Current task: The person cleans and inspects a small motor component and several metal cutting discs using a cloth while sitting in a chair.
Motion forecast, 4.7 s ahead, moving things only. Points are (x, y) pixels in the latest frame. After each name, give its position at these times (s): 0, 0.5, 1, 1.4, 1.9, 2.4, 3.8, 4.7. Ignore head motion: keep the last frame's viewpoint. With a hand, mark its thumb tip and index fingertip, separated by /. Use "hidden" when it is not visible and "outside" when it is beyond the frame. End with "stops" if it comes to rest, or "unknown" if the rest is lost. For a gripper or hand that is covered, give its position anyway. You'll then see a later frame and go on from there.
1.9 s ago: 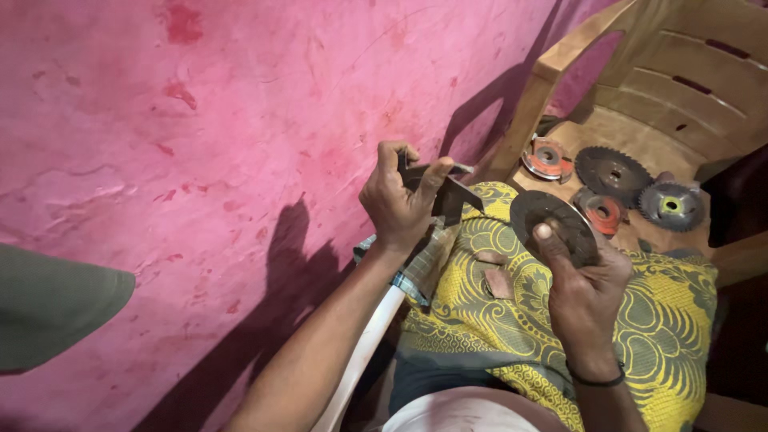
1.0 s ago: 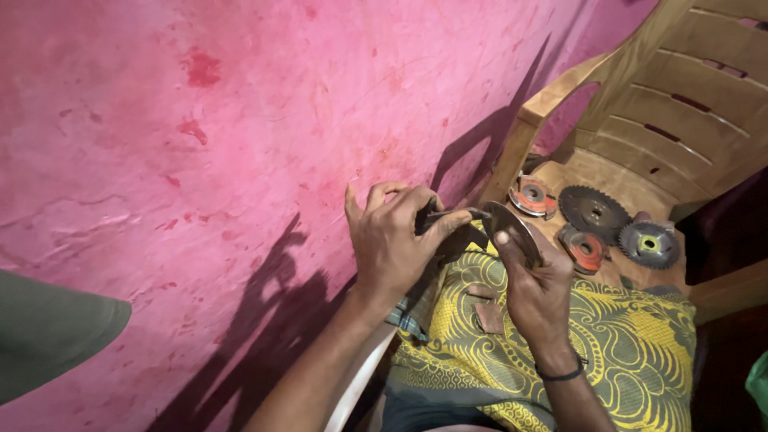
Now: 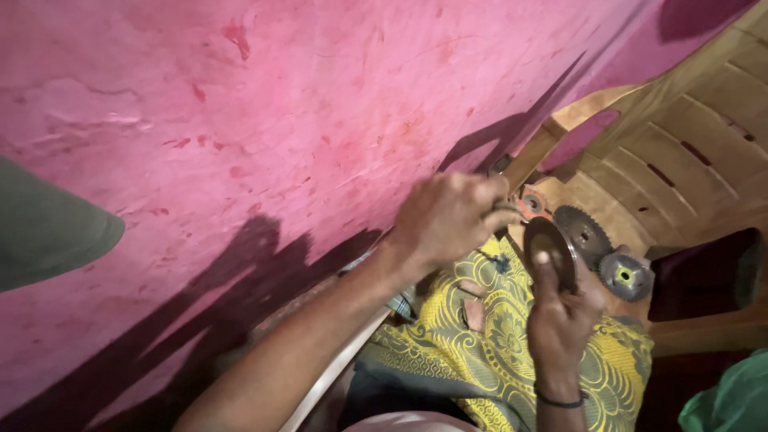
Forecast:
toothed metal cutter head: (486, 222) (424, 254) (442, 263) (450, 259) (448, 254) (447, 246) stops
grinding disc with dark and white faces: (550, 254) (540, 274) (502, 286) (494, 284) stops
left hand: (521, 218)/(497, 206) (466, 241)/(448, 227) (478, 268)/(473, 234) (484, 269)/(479, 224) (458, 307)/(469, 228) (479, 289)/(475, 227) (469, 257)/(461, 236) (470, 259)/(463, 237)
right hand: (542, 251)/(548, 230) (536, 274)/(538, 258) (496, 284)/(487, 275) (489, 284)/(479, 286) (483, 290)/(476, 283) (486, 288)/(485, 271) (486, 279)/(488, 268) (486, 275)/(488, 260)

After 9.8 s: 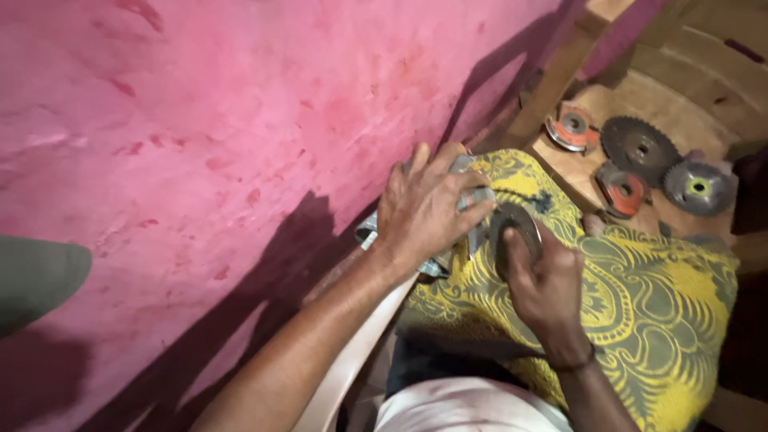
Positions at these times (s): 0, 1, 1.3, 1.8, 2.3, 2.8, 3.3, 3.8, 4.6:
toothed metal cutter head: (458, 203) (447, 214) (438, 221) (447, 229) (453, 219) (451, 206) stops
grinding disc with dark and white faces: (515, 239) (530, 247) (526, 251) (522, 252) (515, 247) (506, 246) (504, 240) (499, 231) (507, 237)
left hand: (490, 213)/(478, 187) (473, 223)/(463, 189) (448, 231)/(439, 198) (469, 246)/(456, 203) (482, 232)/(477, 199) (482, 215)/(468, 188) (485, 212)/(469, 182) (484, 210)/(467, 183) (483, 211)/(464, 186)
right hand: (509, 227)/(509, 216) (527, 241)/(524, 230) (524, 245)/(523, 234) (522, 243)/(518, 233) (514, 243)/(507, 235) (501, 243)/(505, 222) (502, 237)/(503, 220) stops

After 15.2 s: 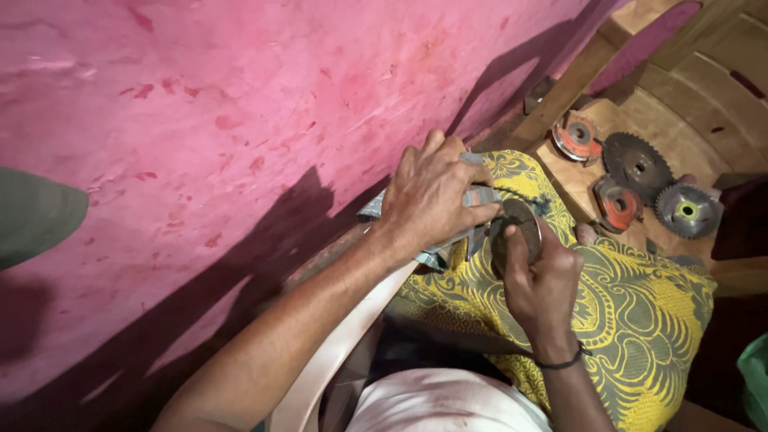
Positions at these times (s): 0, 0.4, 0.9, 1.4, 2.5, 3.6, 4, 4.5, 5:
toothed metal cutter head: (464, 202) (466, 204) (465, 202) (464, 204) (465, 205) (471, 197) (472, 209) (459, 218) (465, 230)
grinding disc with dark and white faces: (515, 235) (516, 236) (519, 248) (515, 240) (515, 240) (543, 253) (509, 268) (502, 273) (501, 273)
left hand: (496, 216)/(484, 186) (497, 218)/(485, 192) (499, 218)/(483, 189) (495, 219)/(482, 192) (493, 223)/(483, 194) (504, 210)/(490, 175) (497, 229)/(491, 186) (484, 239)/(466, 199) (490, 255)/(470, 207)
right hand: (515, 232)/(518, 217) (513, 236)/(515, 224) (516, 236)/(518, 221) (516, 238)/(516, 228) (513, 239)/(516, 230) (545, 238)/(555, 229) (510, 258)/(513, 248) (505, 260)/(503, 251) (500, 258)/(514, 248)

